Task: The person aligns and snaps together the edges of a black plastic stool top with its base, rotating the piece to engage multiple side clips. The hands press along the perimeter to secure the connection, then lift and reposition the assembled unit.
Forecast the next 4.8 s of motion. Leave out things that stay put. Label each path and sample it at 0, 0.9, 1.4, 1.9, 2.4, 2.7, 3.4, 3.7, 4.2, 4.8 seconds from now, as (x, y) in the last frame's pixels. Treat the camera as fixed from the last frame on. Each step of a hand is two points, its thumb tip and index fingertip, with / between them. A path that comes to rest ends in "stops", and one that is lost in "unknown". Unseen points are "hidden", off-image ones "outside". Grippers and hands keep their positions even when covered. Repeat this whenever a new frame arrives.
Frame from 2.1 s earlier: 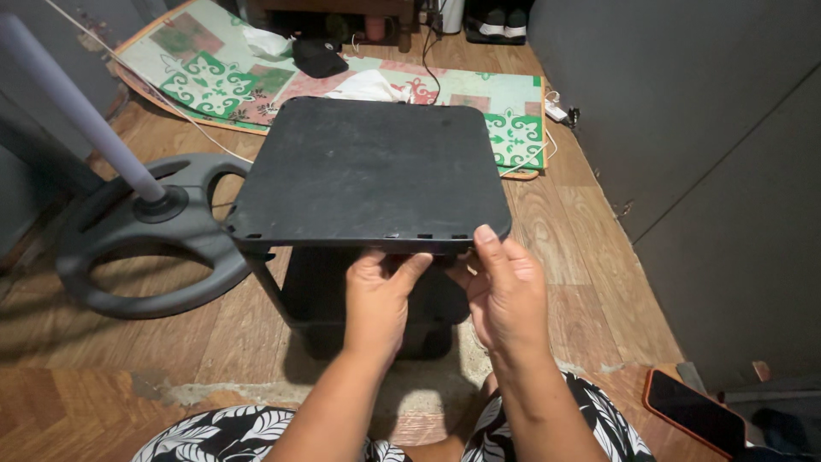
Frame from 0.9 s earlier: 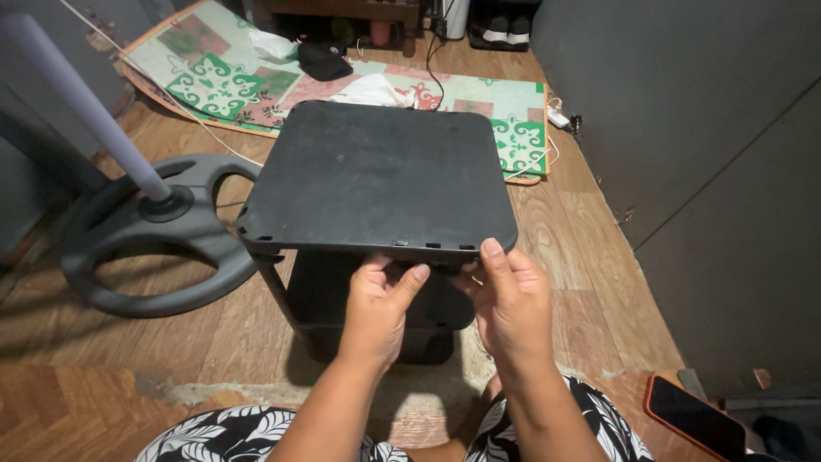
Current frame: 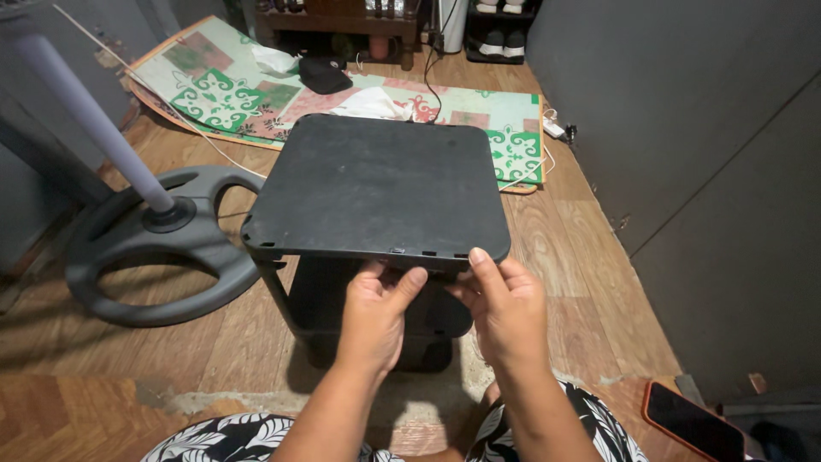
left hand: (422, 273)/(415, 248) (423, 264)/(423, 242) (416, 253)/(418, 250) (426, 252)/(428, 247) (423, 255)/(424, 251) (424, 255)/(426, 252) (426, 251)/(429, 249) (427, 256)/(427, 245) (433, 279)/(427, 262) (432, 279)/(425, 258)
right hand: (481, 257)/(468, 260) (453, 267)/(456, 248) (457, 278)/(458, 261) (456, 277)/(458, 257) (450, 280)/(457, 256) (454, 280)/(464, 265) (453, 283)/(456, 272) (456, 282)/(459, 271) (467, 271)/(465, 264) (460, 272)/(457, 260)

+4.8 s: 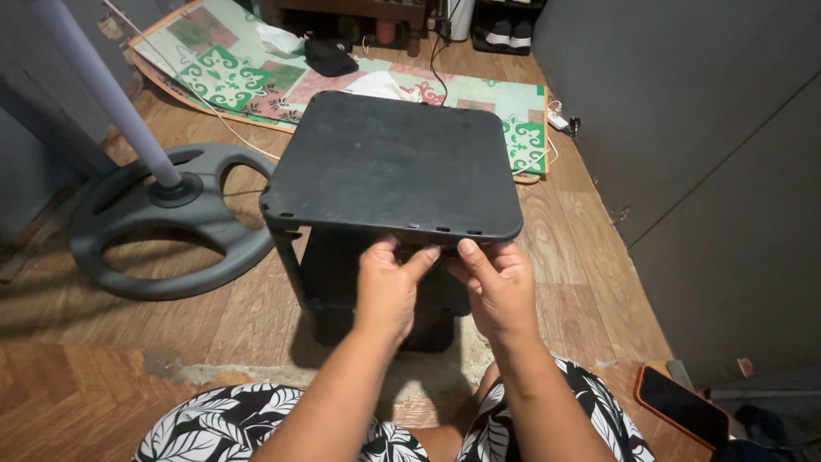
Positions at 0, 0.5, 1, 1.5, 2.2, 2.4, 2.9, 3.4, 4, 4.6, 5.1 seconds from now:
left hand: (439, 250)/(432, 230) (442, 252)/(435, 232) (436, 255)/(429, 228) (438, 252)/(429, 230) (436, 248)/(426, 232) (422, 240)/(421, 229) (426, 236)/(423, 223) (438, 247)/(424, 227) (436, 250)/(418, 243) (429, 244)/(428, 238) (417, 240)/(413, 242)
right hand: (467, 244)/(464, 232) (462, 242)/(458, 237) (485, 222)/(471, 214) (479, 226)/(469, 214) (477, 223)/(465, 219) (477, 226)/(465, 218) (477, 225)/(461, 223) (479, 223)/(466, 217) (485, 215)/(464, 223) (479, 217)/(455, 229) (476, 219)/(453, 231)

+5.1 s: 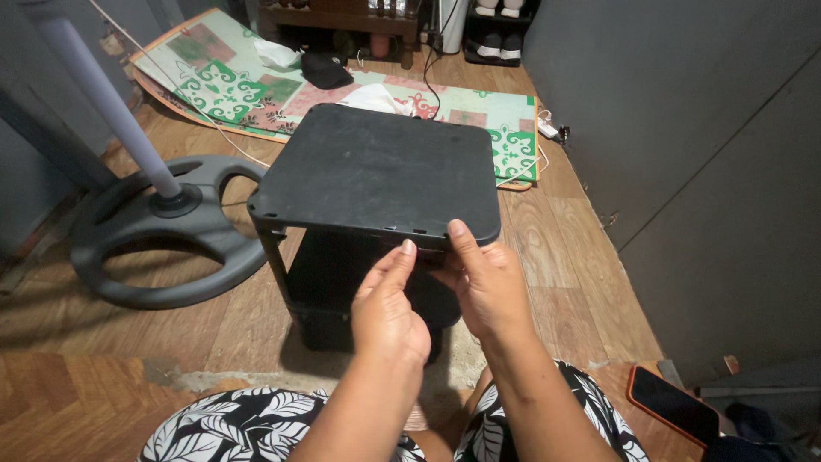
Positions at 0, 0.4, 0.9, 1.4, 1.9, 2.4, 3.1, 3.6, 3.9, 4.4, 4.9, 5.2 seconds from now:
left hand: (405, 247)/(401, 249) (411, 252)/(403, 251) (414, 258)/(394, 250) (412, 256)/(387, 237) (410, 254)/(390, 234) (403, 250)/(390, 234) (405, 249)/(400, 225) (412, 260)/(397, 233) (412, 259)/(394, 232) (412, 260)/(396, 235) (412, 259)/(397, 233) (414, 254)/(402, 231)
right hand: (460, 225)/(439, 238) (463, 228)/(440, 236) (464, 230)/(443, 238) (460, 234)/(440, 241) (455, 236)/(440, 238) (458, 236)/(443, 237) (456, 239)/(444, 229) (452, 239)/(446, 227) (447, 239)/(442, 230) (442, 239)/(438, 227) (448, 236)/(441, 224) (450, 238)/(444, 229)

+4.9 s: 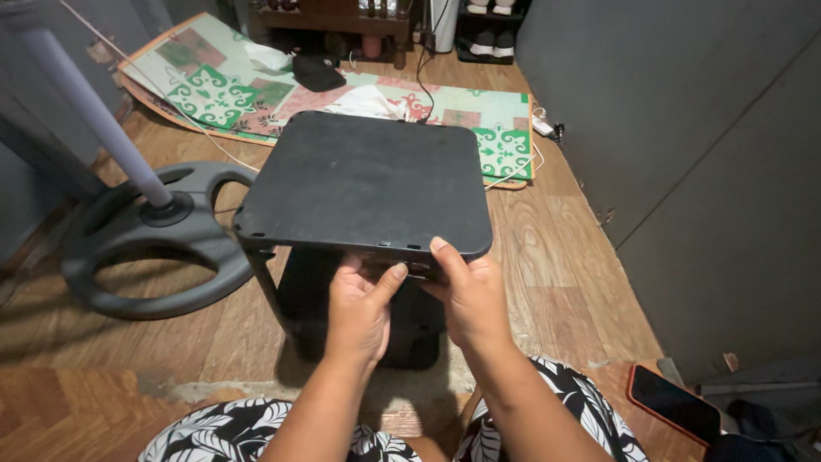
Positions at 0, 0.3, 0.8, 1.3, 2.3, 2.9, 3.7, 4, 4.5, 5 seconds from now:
left hand: (402, 268)/(387, 241) (404, 262)/(392, 239) (410, 256)/(396, 234) (407, 260)/(395, 240) (397, 235)/(401, 240) (396, 238)/(396, 252) (404, 225)/(406, 228) (407, 229)/(409, 232) (361, 218)/(357, 214) (321, 244)/(287, 257)
right hand: (438, 244)/(432, 231) (441, 246)/(434, 236) (447, 238)/(439, 229) (449, 234)/(440, 224) (414, 268)/(417, 250) (427, 257)/(423, 248) (448, 237)/(439, 245) (440, 239)/(426, 248) (456, 241)/(475, 266) (426, 201)/(446, 165)

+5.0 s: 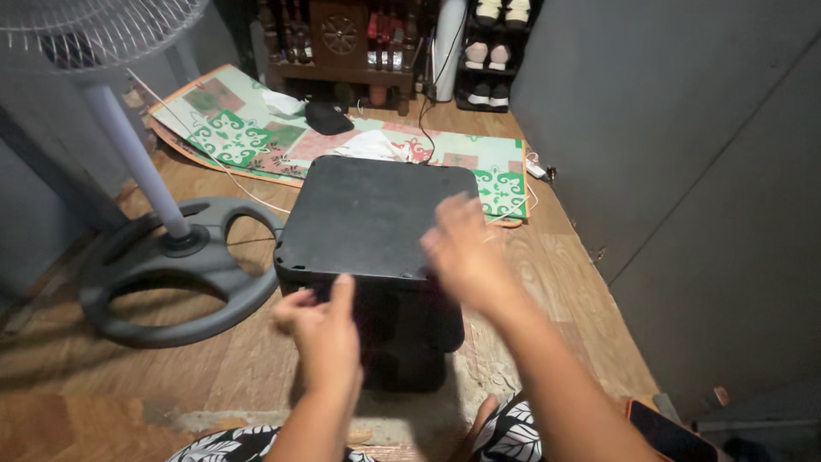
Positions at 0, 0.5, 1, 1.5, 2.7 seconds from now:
black plastic tiered stool: (377, 250) (399, 260) (406, 265) (414, 275) (404, 268)
left hand: (341, 276)/(307, 288) (320, 190)/(280, 176) (427, 220)/(364, 177) (418, 241)/(352, 202) (283, 253)/(301, 251)
right hand: (436, 239)/(454, 207) (453, 295)/(456, 305) (453, 183)/(472, 150) (459, 195)/(466, 209) (484, 231)/(473, 234)

